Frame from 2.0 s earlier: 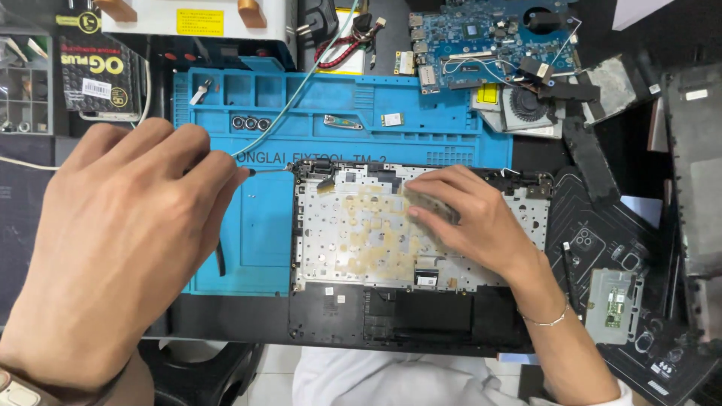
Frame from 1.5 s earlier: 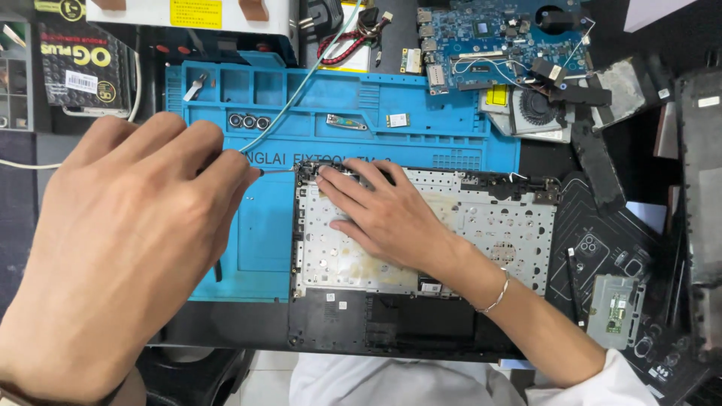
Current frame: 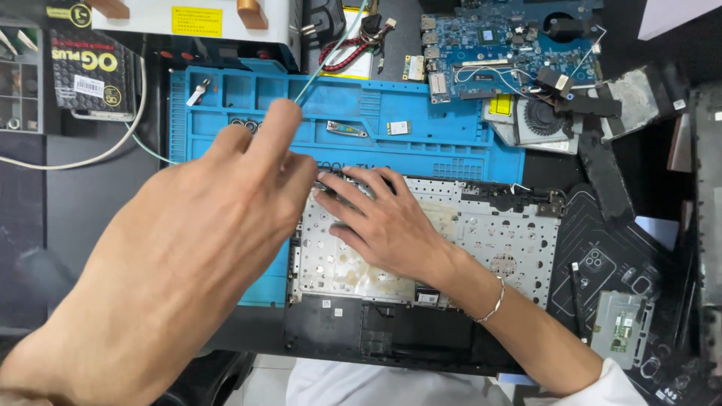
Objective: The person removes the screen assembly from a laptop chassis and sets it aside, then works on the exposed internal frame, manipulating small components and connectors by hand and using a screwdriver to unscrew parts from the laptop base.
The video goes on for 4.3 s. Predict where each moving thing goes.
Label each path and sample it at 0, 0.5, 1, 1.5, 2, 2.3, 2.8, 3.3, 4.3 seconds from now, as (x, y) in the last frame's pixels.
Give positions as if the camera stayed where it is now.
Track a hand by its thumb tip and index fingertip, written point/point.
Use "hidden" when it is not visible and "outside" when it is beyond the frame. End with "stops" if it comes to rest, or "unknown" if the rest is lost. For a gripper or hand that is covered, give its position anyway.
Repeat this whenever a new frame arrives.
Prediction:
left hand: (233, 211)/(237, 180) (252, 207)/(245, 190) (239, 208)/(237, 185) (245, 205)/(240, 187) (252, 194)/(237, 183) (256, 194)/(235, 189) (252, 196)/(246, 175) (261, 197)/(250, 189) (250, 188)/(233, 198)

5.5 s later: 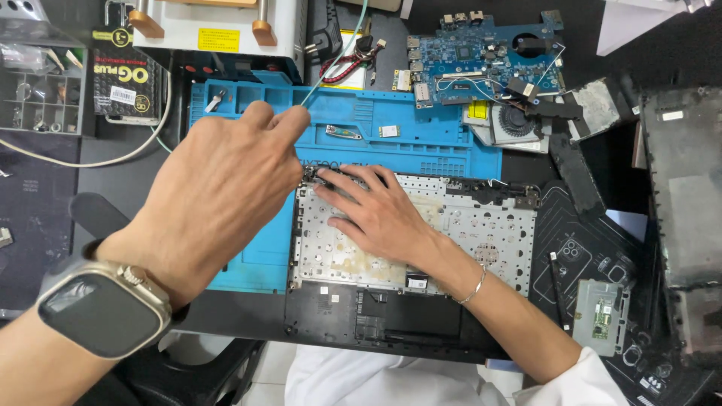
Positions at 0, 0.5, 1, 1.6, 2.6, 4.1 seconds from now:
black-handled precision screwdriver: hidden (278, 178) (291, 257) (303, 273) (301, 277) (295, 272)
left hand: (265, 174)/(246, 185) (247, 195)/(247, 184) (275, 264)/(266, 261) (282, 284)/(277, 281) stops
right hand: (331, 224)/(317, 190) (359, 220)/(348, 176) (380, 243)/(374, 232) (386, 250)/(379, 241) (387, 241)/(383, 234) (390, 231)/(395, 224)

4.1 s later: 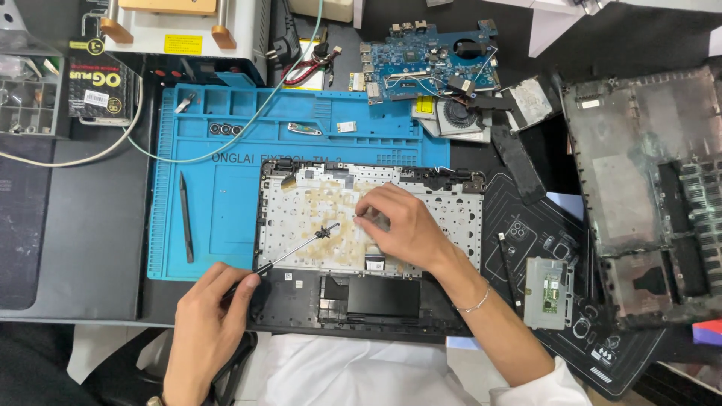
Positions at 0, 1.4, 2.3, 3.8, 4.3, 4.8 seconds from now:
black-handled precision screwdriver: (271, 265) (283, 266) (244, 242) hidden hidden hidden
small magnet with cluster of black screws: (323, 232) (335, 239) (302, 212) hidden hidden hidden
left hand: (254, 276)/(251, 276) (264, 277)/(261, 275) (227, 256)/(223, 247) (220, 187)/(232, 171) (248, 187)/(217, 174) (227, 167)/(221, 155)
right hand: (359, 223)/(362, 215) (351, 239)/(353, 230) (349, 234)/(346, 202) (361, 220)/(355, 210) stops

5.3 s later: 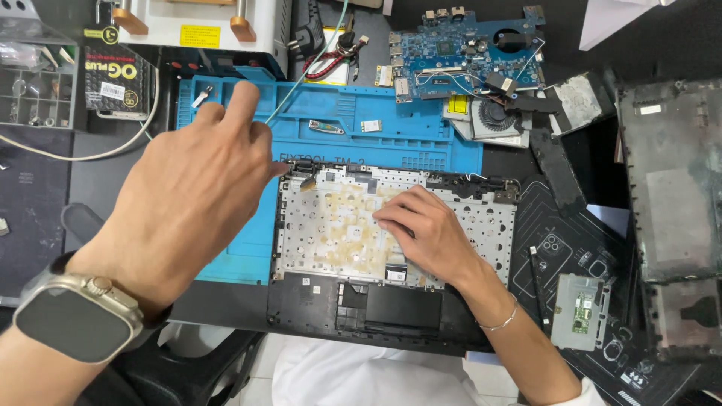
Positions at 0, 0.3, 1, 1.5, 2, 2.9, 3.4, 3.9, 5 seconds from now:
black-handled precision screwdriver: hidden (269, 167) (268, 166) (263, 165) (257, 164) hidden hidden (560, 191) (510, 195)
small magnet with cluster of black screws: hidden hidden hidden hidden (272, 173) hidden hidden hidden (520, 217)
left hand: (247, 176)/(236, 156) (245, 170)/(237, 154) (240, 173)/(232, 156) (238, 179)/(235, 160) (218, 172)/(227, 156) (472, 188)/(485, 167) (516, 196)/(524, 180) (501, 193)/(526, 170) (465, 196)/(473, 174)
right hand: (385, 225)/(379, 217) (385, 226)/(379, 217) (385, 227)/(379, 219) (385, 227)/(379, 220) (385, 229)/(379, 220) (389, 229)/(389, 218) (395, 227)/(390, 218) (394, 227)/(386, 218) (501, 222)/(507, 210)

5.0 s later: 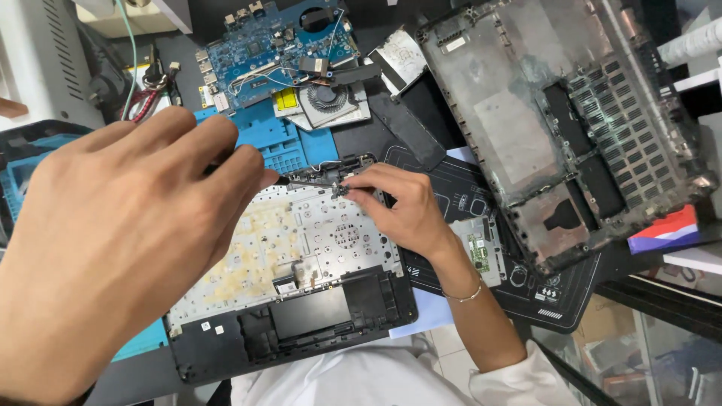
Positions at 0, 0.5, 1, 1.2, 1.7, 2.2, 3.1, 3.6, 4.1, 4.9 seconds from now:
black-handled precision screwdriver: (284, 180) (333, 162) hidden hidden hidden hidden hidden (281, 177) (224, 214) (277, 250)
small magnet with cluster of black screws: (338, 188) hidden hidden hidden hidden hidden hidden (360, 169) (357, 185) (352, 209)
left hand: (235, 201)/(227, 178) (296, 174)/(299, 152) (336, 176)/(343, 150) (352, 182)/(340, 168) (370, 183)/(357, 174) (363, 183)/(346, 171) (348, 174)/(334, 169) (261, 191)/(247, 180) (212, 231)/(203, 227) (258, 265)/(251, 258)
right hand: (351, 193)/(350, 180) (377, 174)/(375, 143) (375, 172)/(377, 147) (377, 171)/(378, 149) (381, 175)/(381, 151) (378, 173)/(381, 143) (378, 174)/(376, 151) (366, 179)/(370, 165) (349, 209)/(351, 200) (339, 227)/(334, 203)

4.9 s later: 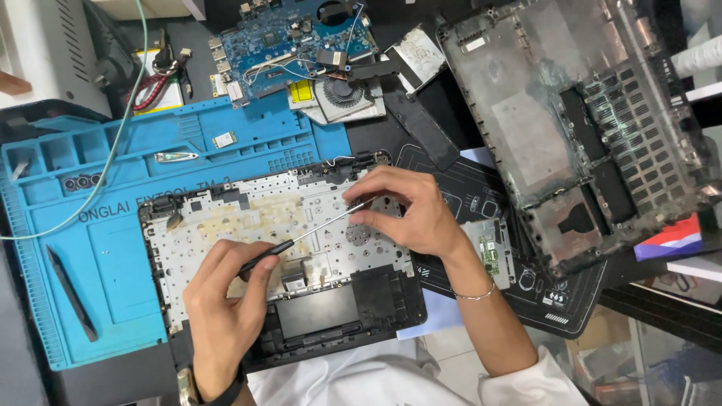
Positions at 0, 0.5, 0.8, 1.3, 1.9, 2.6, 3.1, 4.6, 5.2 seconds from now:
black-handled precision screwdriver: (291, 242) (294, 243) (296, 245) (298, 244) (285, 248) (287, 251) (284, 245) (302, 252) (295, 258)
small magnet with cluster of black screws: (368, 203) (359, 210) (358, 210) (358, 207) (343, 205) (347, 212) (342, 207) (360, 215) (370, 210)
left hand: (272, 257)/(265, 249) (273, 255)/(268, 254) (273, 257)/(272, 259) (273, 254)/(285, 267) (258, 256)/(271, 270) (260, 257)/(271, 269) (259, 256)/(267, 262) (276, 259)/(290, 274) (267, 265)/(276, 277)
right hand: (354, 222)/(350, 197) (363, 226)/(357, 196) (363, 224)/(359, 197) (367, 212)/(358, 190) (375, 215)/(375, 176) (376, 221)/(381, 196) (348, 235)/(353, 216) (372, 210)/(370, 205) (378, 203)/(376, 196)

